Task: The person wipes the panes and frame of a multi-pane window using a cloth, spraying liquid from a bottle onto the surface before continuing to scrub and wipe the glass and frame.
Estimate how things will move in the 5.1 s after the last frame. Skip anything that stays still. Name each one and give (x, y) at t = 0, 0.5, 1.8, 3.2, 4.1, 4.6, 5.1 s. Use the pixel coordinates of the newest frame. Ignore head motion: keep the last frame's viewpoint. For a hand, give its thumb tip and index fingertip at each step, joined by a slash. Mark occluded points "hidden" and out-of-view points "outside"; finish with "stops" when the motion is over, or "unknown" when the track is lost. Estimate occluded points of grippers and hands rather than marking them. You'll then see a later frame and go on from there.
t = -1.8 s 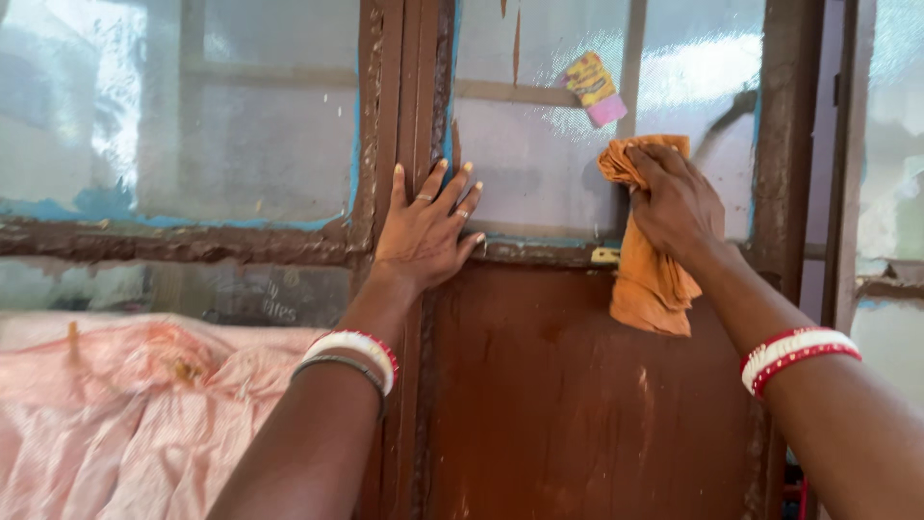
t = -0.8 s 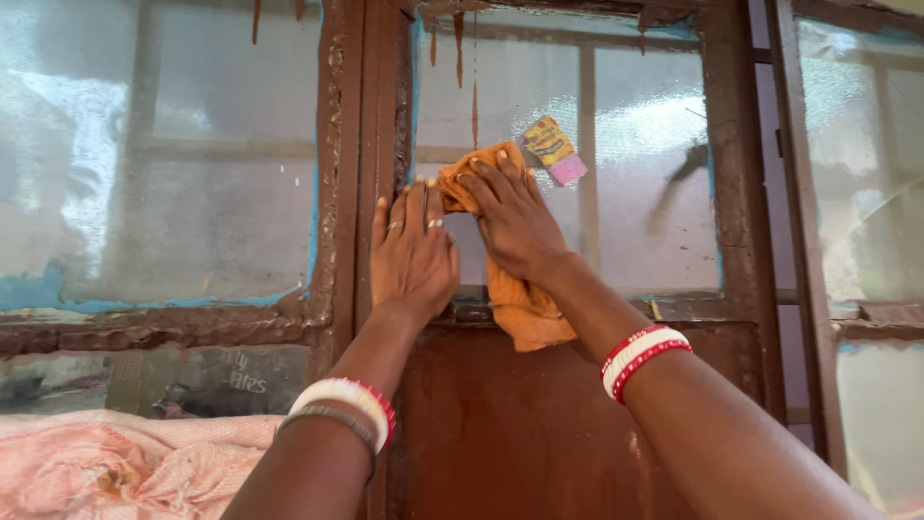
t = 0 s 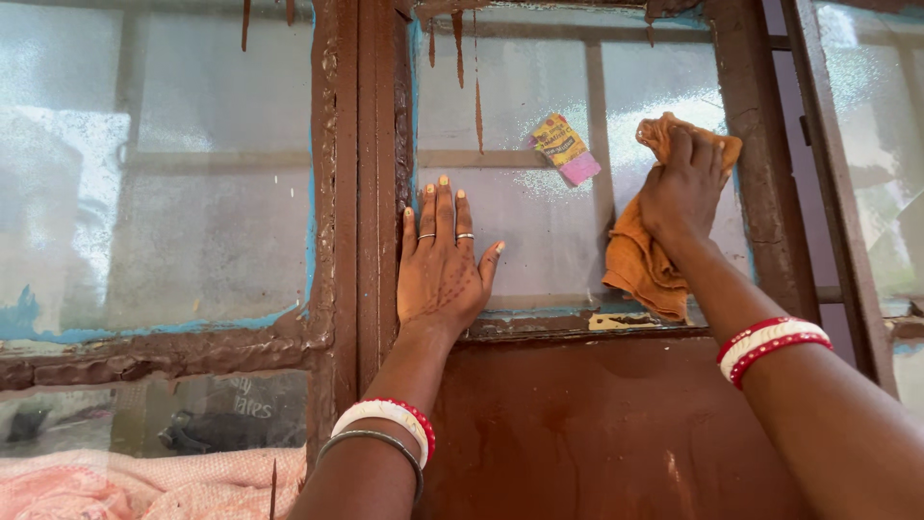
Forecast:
orange cloth: (661, 217) (544, 209) (679, 276) (547, 336) (476, 227) (497, 265) (531, 228)
left hand: (498, 242)/(457, 193) (506, 241)/(458, 184) (513, 270)/(479, 213) (515, 272)/(471, 208) (511, 263)/(449, 192) (513, 267)/(454, 198) (517, 272)/(464, 204)
right hand: (661, 168)/(675, 131) (531, 158)/(531, 118) (675, 234)/(683, 187) (502, 319)/(466, 264) (453, 192)/(433, 153) (460, 252)/(441, 201) (513, 190)/(493, 148)

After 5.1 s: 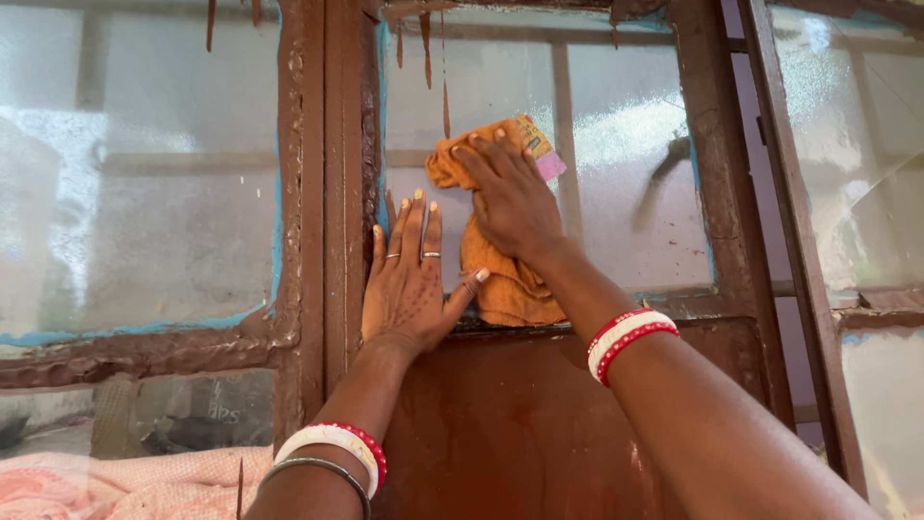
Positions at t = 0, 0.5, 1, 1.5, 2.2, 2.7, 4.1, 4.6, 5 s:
orange cloth: (498, 228) (561, 232) (600, 250) (562, 262) (523, 248) (596, 233) (652, 325) (571, 338) (500, 346)
left hand: (483, 272)/(431, 204) (480, 269)/(431, 205) (482, 272)/(434, 208) (471, 264)/(431, 211) (463, 263)/(432, 210) (464, 265)/(431, 212) (472, 267)/(429, 215) stops
right hand: (480, 191)/(460, 149) (552, 191)/(543, 145) (604, 201)/(610, 157) (558, 210)/(569, 166) (503, 208)/(487, 169) (580, 185)/(575, 145) (638, 272)/(649, 233) (550, 285)/(559, 245) (474, 305)/(457, 252)

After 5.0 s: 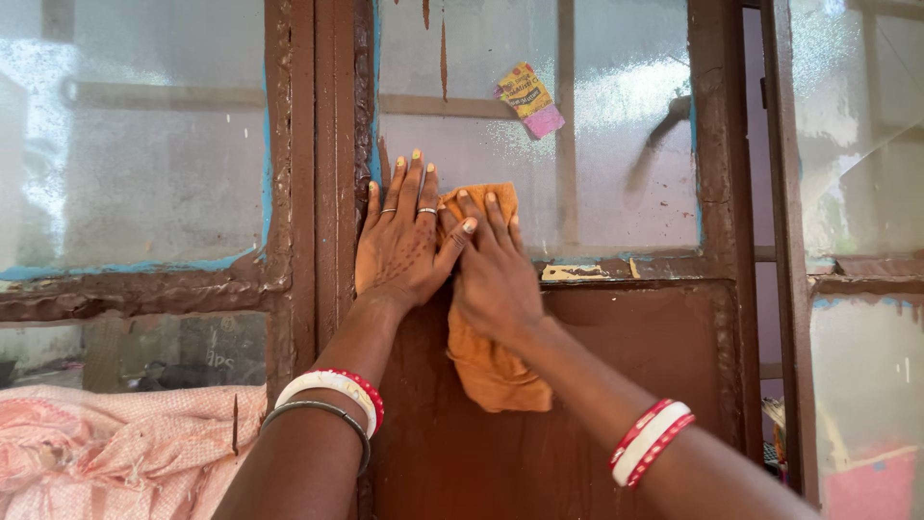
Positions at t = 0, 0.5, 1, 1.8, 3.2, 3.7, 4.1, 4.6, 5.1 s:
orange cloth: (491, 298) (566, 215) (535, 219) (516, 211) (684, 230) (686, 246) (619, 257) (536, 257) (583, 251)
left hand: (468, 222)/(427, 167) (472, 222)/(430, 165) (477, 226)/(429, 163) (493, 201)/(452, 148) (629, 226)/(599, 171) (569, 244)/(553, 190) (538, 239)/(522, 182) (522, 219)/(489, 157) (515, 234)/(511, 183)
right hand: (467, 258)/(452, 204) (540, 170)/(541, 117) (517, 172)/(522, 123) (484, 187)/(464, 141) (670, 188)/(676, 142) (666, 206)/(672, 158) (593, 204)/(613, 159) (491, 224)/(498, 165) (552, 209)/(545, 158)

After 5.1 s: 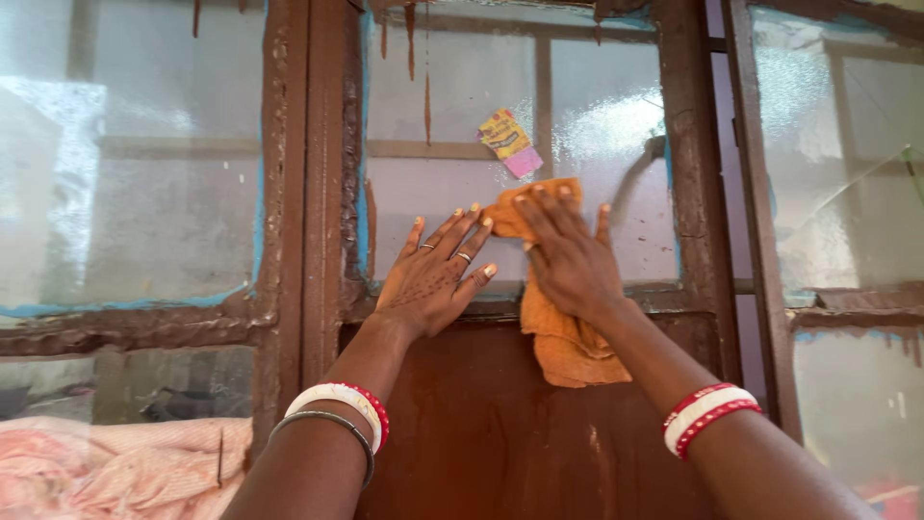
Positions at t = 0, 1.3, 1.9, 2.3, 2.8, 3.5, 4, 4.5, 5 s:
orange cloth: (560, 285) (452, 286) (389, 277) (373, 262) (371, 302) (361, 295) (363, 327) (362, 398) (357, 368)
left hand: (490, 270)/(487, 221) (389, 257)/(320, 204) (355, 262)/(315, 210) (346, 263)/(296, 207) (347, 272)/(287, 210) (348, 291)/(294, 227) (337, 333)/(292, 267) (325, 358)/(291, 300) (330, 364)/(289, 299)
right hand: (529, 244)/(521, 196) (418, 241)/(427, 192) (353, 236)/(347, 187) (337, 220)/(337, 169) (312, 264)/(318, 227) (316, 257)/(316, 221) (316, 303)/(312, 269) (314, 390)/(308, 358) (324, 349)/(308, 316)

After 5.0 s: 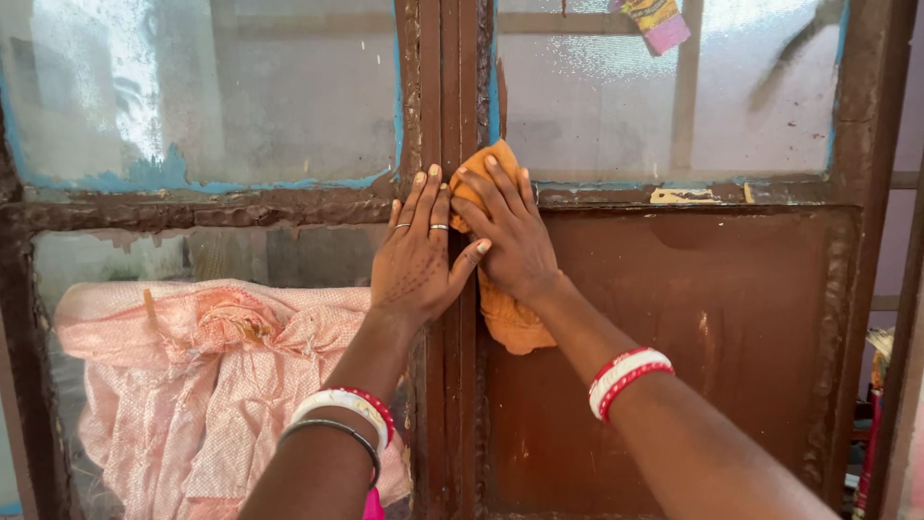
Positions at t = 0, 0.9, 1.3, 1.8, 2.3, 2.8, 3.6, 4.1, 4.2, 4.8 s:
orange cloth: (501, 248) (559, 302) (631, 307) (694, 311) (759, 311) (779, 315) (777, 319) (780, 319) (780, 320) (770, 320)
left hand: (484, 242)/(440, 184) (558, 297)/(514, 235) (605, 296)/(588, 239) (644, 306)/(631, 248) (637, 308)/(627, 252) (634, 308)/(623, 253) (631, 307)/(621, 253) (625, 320)/(617, 267) (621, 324)/(612, 272) (624, 330)/(609, 277)
right hand: (470, 231)/(456, 200) (538, 282)/(526, 233) (606, 288)/(599, 240) (674, 285)/(674, 240) (741, 282)/(746, 235) (774, 278)/(794, 234) (772, 282)/(794, 237) (774, 286)/(794, 239) (774, 288)/(794, 239) (755, 282)/(774, 235)

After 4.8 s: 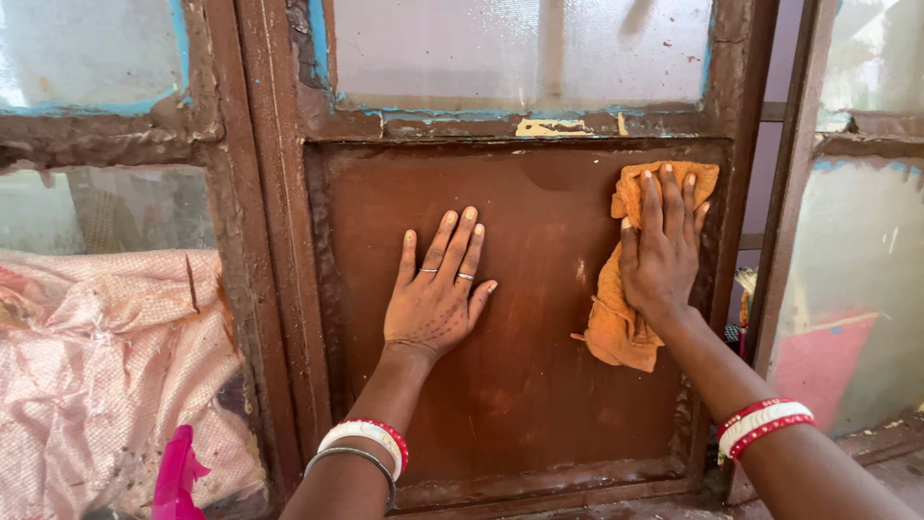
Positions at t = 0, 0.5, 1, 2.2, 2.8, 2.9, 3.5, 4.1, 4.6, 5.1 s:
orange cloth: (642, 266) (561, 272) (549, 272) (659, 269) (658, 299) (658, 309) (685, 248) (684, 260) (679, 287) (678, 315)
left hand: (494, 284)/(477, 225) (490, 283)/(476, 225) (491, 284)/(476, 224) (493, 284)/(477, 224) (579, 247)/(564, 186) stops
right hand: (630, 226)/(648, 173) (545, 241)/(553, 181) (536, 262)/(510, 205) (658, 247)/(666, 184) (661, 282)/(667, 220) (659, 294)/(663, 235) (685, 217)/(706, 155) (683, 235)/(704, 176) (679, 262)/(702, 203) (674, 293)/(698, 239)

